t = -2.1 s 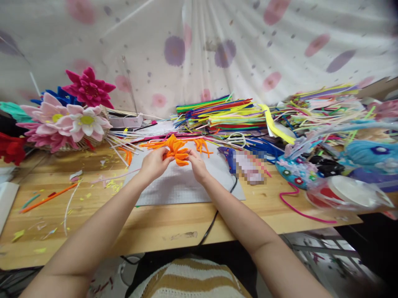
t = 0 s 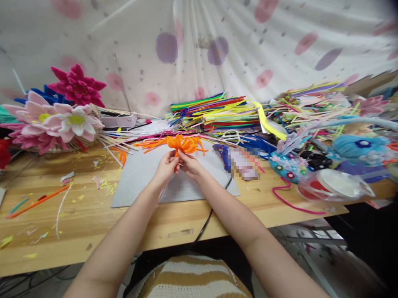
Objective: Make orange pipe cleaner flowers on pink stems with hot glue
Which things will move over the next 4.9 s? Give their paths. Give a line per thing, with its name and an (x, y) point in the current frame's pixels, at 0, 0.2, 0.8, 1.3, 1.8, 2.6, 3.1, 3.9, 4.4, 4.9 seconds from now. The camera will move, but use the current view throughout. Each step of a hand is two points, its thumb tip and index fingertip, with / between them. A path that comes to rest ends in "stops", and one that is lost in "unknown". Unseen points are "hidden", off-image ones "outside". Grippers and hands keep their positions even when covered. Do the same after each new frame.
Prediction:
orange pipe cleaner flower on pink stem: (180, 146) (178, 145) (172, 142) (174, 143) (172, 145) (167, 145) (164, 144) (166, 145) (169, 139) (169, 139)
left hand: (183, 156)/(179, 153) (181, 156)/(175, 155) (177, 156)/(177, 160) (175, 161)/(176, 165) (172, 164)/(173, 166) (169, 158)/(169, 160) (168, 158)/(169, 160) (166, 158)/(170, 159) (170, 158)/(170, 155) (170, 157)/(173, 160)
right hand: (178, 151)/(175, 156) (178, 147)/(169, 150) (173, 145)/(166, 147) (174, 145)/(168, 148) (172, 148)/(166, 149) (167, 148)/(158, 150) (164, 148)/(159, 151) (165, 149)/(159, 151) (167, 141)/(167, 143) (164, 142)/(165, 144)

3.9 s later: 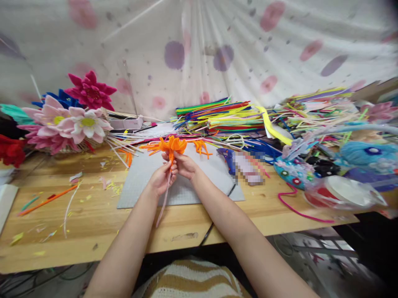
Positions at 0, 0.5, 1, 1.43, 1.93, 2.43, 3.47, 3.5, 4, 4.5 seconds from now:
orange pipe cleaner flower on pink stem: (172, 147) (175, 142) (175, 142) (178, 145) (183, 147) (184, 148) (169, 149) (169, 149) (167, 151) (165, 150)
left hand: (172, 161)/(176, 162) (175, 160)/(176, 158) (175, 160)/(178, 163) (175, 164)/(178, 166) (180, 167)/(181, 169) (180, 168)/(181, 170) (170, 154)/(176, 161) (170, 153)/(176, 161) (168, 154)/(178, 157) (165, 154)/(176, 155)
right hand: (171, 151)/(166, 153) (173, 144)/(173, 146) (170, 145)/(171, 147) (172, 147)/(174, 148) (174, 147)/(172, 150) (173, 150)/(174, 154) (167, 157)/(167, 164) (166, 158)/(167, 165) (164, 167)/(165, 171) (165, 170)/(164, 172)

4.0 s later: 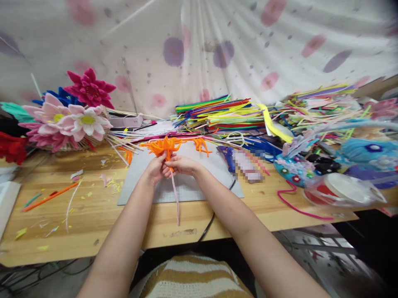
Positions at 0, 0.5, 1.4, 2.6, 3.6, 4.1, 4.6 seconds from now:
orange pipe cleaner flower on pink stem: (166, 148) (165, 148) (165, 149) (152, 141) (160, 148) (154, 148) (163, 151)
right hand: (163, 164)/(164, 168) (165, 167)/(164, 169) (164, 163)/(169, 170) (175, 159)/(177, 162) (168, 153)/(168, 151) (196, 143)/(201, 142) (203, 147)/(202, 150)

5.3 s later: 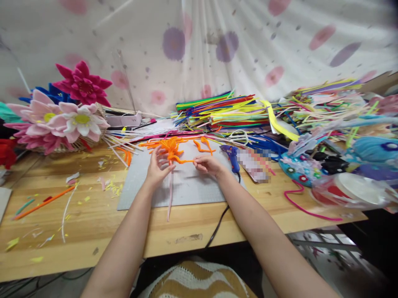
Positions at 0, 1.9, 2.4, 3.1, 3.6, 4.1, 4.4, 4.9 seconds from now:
orange pipe cleaner petal: (179, 161) (163, 157) (168, 157) (172, 157) stops
blue hot glue gun: (231, 155) (231, 154) (229, 143) (198, 158) stops
left hand: (175, 165)/(164, 147) (161, 160)/(160, 159) (166, 160)/(164, 158) (170, 161)/(167, 159) stops
right hand: (196, 162)/(196, 165) (232, 163)/(240, 163) (221, 148)/(220, 150) (192, 163)/(196, 169) (191, 163)/(197, 169) (192, 164)/(197, 169) stops

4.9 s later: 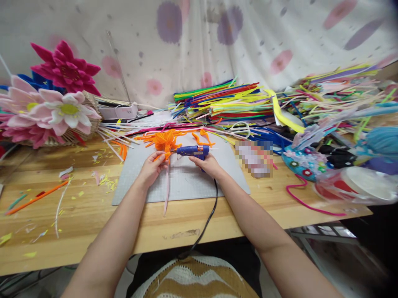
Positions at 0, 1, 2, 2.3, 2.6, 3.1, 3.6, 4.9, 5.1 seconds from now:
right hand: (189, 157)/(192, 161) (190, 158)/(191, 157) stops

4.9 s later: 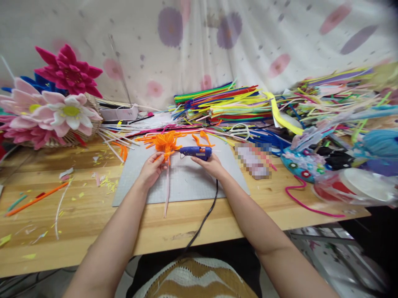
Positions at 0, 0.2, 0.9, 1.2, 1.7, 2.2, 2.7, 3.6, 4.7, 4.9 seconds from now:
orange pipe cleaner flower on pink stem: (167, 145) (167, 145) (167, 145) (167, 145) (167, 145) (167, 145) (167, 145) (165, 146) (156, 149) (155, 150)
orange pipe cleaner petal: (169, 153) (168, 153) (164, 152) (152, 151) (143, 152) (141, 152) (139, 153) (123, 155) (164, 157) (163, 156)
blue hot glue gun: (198, 152) (194, 154) (211, 148) (236, 143) (230, 146) (228, 148) stops
left hand: (167, 156)/(164, 154) (166, 156)/(164, 154) (163, 155)/(161, 153) (151, 151)/(150, 149) (141, 150)/(142, 148) (138, 149)/(138, 148) (137, 149)/(137, 148) (123, 151)/(124, 155) (160, 159)/(165, 153) (159, 159)/(164, 153)
right hand: (191, 159)/(192, 156) (190, 160)/(190, 156) (203, 152)/(204, 154) (227, 143)/(226, 148) (226, 144)/(242, 137) (183, 168)/(175, 156) (194, 171)/(187, 169) (163, 151)/(167, 157) (170, 160)/(172, 163) (177, 164)/(176, 153)

